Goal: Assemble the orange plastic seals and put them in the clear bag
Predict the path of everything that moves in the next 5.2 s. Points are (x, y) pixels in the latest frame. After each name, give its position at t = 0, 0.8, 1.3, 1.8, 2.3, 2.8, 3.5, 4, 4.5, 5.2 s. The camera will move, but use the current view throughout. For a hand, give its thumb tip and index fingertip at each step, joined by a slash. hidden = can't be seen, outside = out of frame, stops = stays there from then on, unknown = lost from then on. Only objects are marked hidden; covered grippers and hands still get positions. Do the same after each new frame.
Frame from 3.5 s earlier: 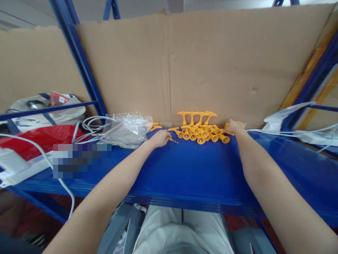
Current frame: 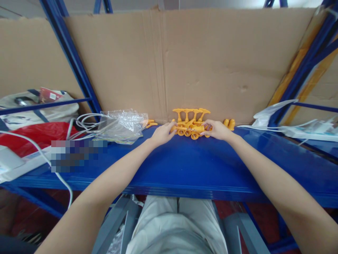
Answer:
orange T-handle corkscrew piece: (177, 128) (177, 128) (178, 131) (178, 129) (178, 130) (177, 130) (177, 129) (177, 129) (177, 129) (193, 120)
orange plastic cone sleeve: (200, 129) (198, 129) (195, 130) (194, 129) (193, 130) (193, 130) (192, 129) (192, 129) (192, 129) (205, 122)
left hand: (174, 130)/(176, 126) (174, 131)/(176, 127) (177, 133)/(178, 129) (178, 132)/(177, 128) (179, 131)/(176, 128) (180, 131)/(176, 128) (179, 130)/(175, 127) (179, 131)/(176, 128) (179, 131)/(176, 127) (166, 125)/(165, 118)
right hand: (200, 134)/(201, 128) (198, 134)/(200, 128) (196, 134)/(196, 129) (196, 134)/(197, 128) (193, 128)/(199, 134) (191, 134)/(193, 131) (191, 132)/(193, 128) (192, 126)/(197, 137) (192, 126)/(195, 134) (199, 121)/(202, 120)

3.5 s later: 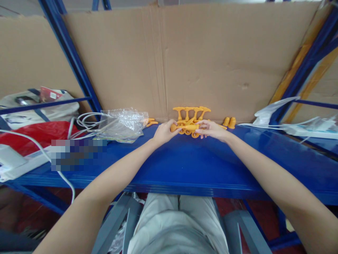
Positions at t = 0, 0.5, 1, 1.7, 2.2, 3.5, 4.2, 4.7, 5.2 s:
orange T-handle corkscrew piece: (177, 127) (177, 128) (178, 128) (194, 118) (183, 118) (181, 122) hidden hidden hidden
orange plastic cone sleeve: (192, 127) (192, 128) (192, 128) (206, 120) (193, 120) hidden hidden hidden hidden
orange T-handle corkscrew piece: (153, 123) (153, 123) (153, 123) (153, 123) (153, 123) (153, 123) (158, 123) (161, 124) (160, 126)
left hand: (179, 129)/(176, 126) (180, 130)/(176, 126) (179, 130)/(176, 126) (166, 123)/(165, 117) (158, 129)/(156, 123) (155, 128)/(153, 125) (157, 125)/(157, 124) (158, 123)/(157, 121) (159, 121)/(157, 119)
right hand: (192, 130)/(194, 127) (192, 124)/(197, 135) (192, 124)/(195, 132) (200, 119)/(202, 118) (191, 116)/(193, 122) (179, 127)/(179, 125) (180, 129)/(176, 122) (195, 125)/(193, 117) (204, 125)/(201, 119)

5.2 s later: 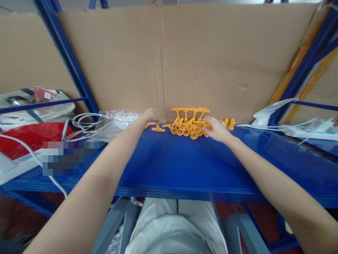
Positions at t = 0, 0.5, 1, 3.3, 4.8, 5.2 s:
orange T-handle corkscrew piece: (158, 128) (159, 135) (157, 138) (168, 128) (177, 131) (177, 130)
left hand: (158, 122)/(155, 121) (163, 128)/(160, 131) (164, 134)/(159, 136) (169, 130)/(165, 126) (175, 134)/(176, 129) (174, 134)/(176, 130)

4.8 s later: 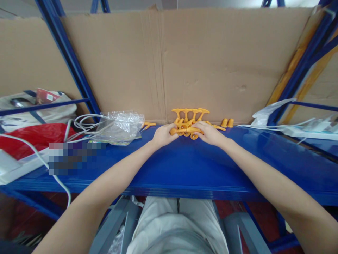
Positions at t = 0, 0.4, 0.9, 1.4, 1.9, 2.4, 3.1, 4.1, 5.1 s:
orange T-handle corkscrew piece: (177, 131) (177, 131) (177, 131) (177, 131) (177, 130) (178, 131) (177, 130) (177, 130) (190, 118)
orange plastic cone sleeve: (193, 130) (192, 129) (193, 130) (191, 130) (190, 130) (192, 130) (192, 129) (192, 129) (201, 119)
left hand: (175, 134)/(176, 129) (175, 134)/(177, 131) (176, 135)/(176, 129) (177, 133)/(174, 130) (178, 132)/(174, 130) (179, 132)/(176, 129) (179, 131)/(175, 129) (179, 132)/(176, 129) (154, 132)/(153, 128)
right hand: (195, 132)/(189, 129) (194, 132)/(188, 129) (195, 135)/(192, 126) (191, 129)/(193, 133) (192, 129)/(193, 130) (193, 122)/(196, 135) (193, 130)/(192, 130) (193, 135)/(190, 127) (196, 119)/(199, 122)

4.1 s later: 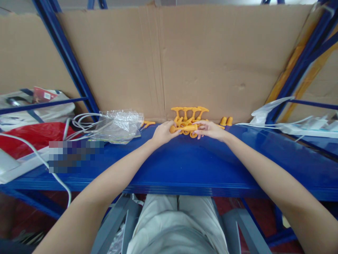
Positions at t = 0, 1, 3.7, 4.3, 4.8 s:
orange T-handle corkscrew piece: (176, 128) (189, 117) hidden hidden hidden
orange plastic cone sleeve: (192, 128) (200, 118) hidden hidden hidden
orange T-handle corkscrew piece: (149, 123) (149, 123) (168, 117) (171, 123) (174, 126)
orange plastic cone sleeve: (223, 121) (223, 121) (212, 114) (199, 122) (196, 126)
left hand: (178, 130)/(175, 128) (153, 131)/(153, 127) (166, 121)/(166, 116) (168, 125)/(171, 122) (172, 128)/(173, 124)
right hand: (192, 133)/(190, 126) (195, 117)/(198, 120) (207, 113)/(210, 110) (199, 125)/(194, 120) (197, 128)/(191, 124)

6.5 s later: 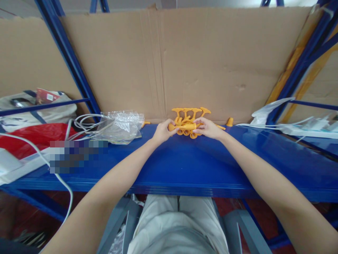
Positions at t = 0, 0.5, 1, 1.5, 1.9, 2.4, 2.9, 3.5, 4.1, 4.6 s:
orange T-handle corkscrew piece: (175, 127) (175, 127) (176, 128) (175, 127) (176, 127) (175, 127) (175, 125) (180, 115) (179, 120) hidden
orange plastic cone sleeve: (190, 127) (189, 127) (191, 127) (190, 126) (190, 126) (189, 126) (189, 123) (190, 117) (187, 122) hidden
left hand: (177, 129)/(173, 126) (178, 129)/(173, 126) (179, 130)/(174, 127) (179, 129)/(174, 127) (179, 129)/(174, 126) (180, 128)/(174, 126) (178, 127)/(175, 123) (171, 130)/(172, 130) stops
right hand: (192, 131)/(191, 123) (192, 124)/(193, 126) (190, 122)/(196, 131) (189, 127)/(193, 126) (190, 121)/(195, 131) (189, 125)/(193, 128) (190, 123)/(192, 122) (190, 120)/(185, 116) (188, 123)/(184, 119) (201, 121)/(197, 122)

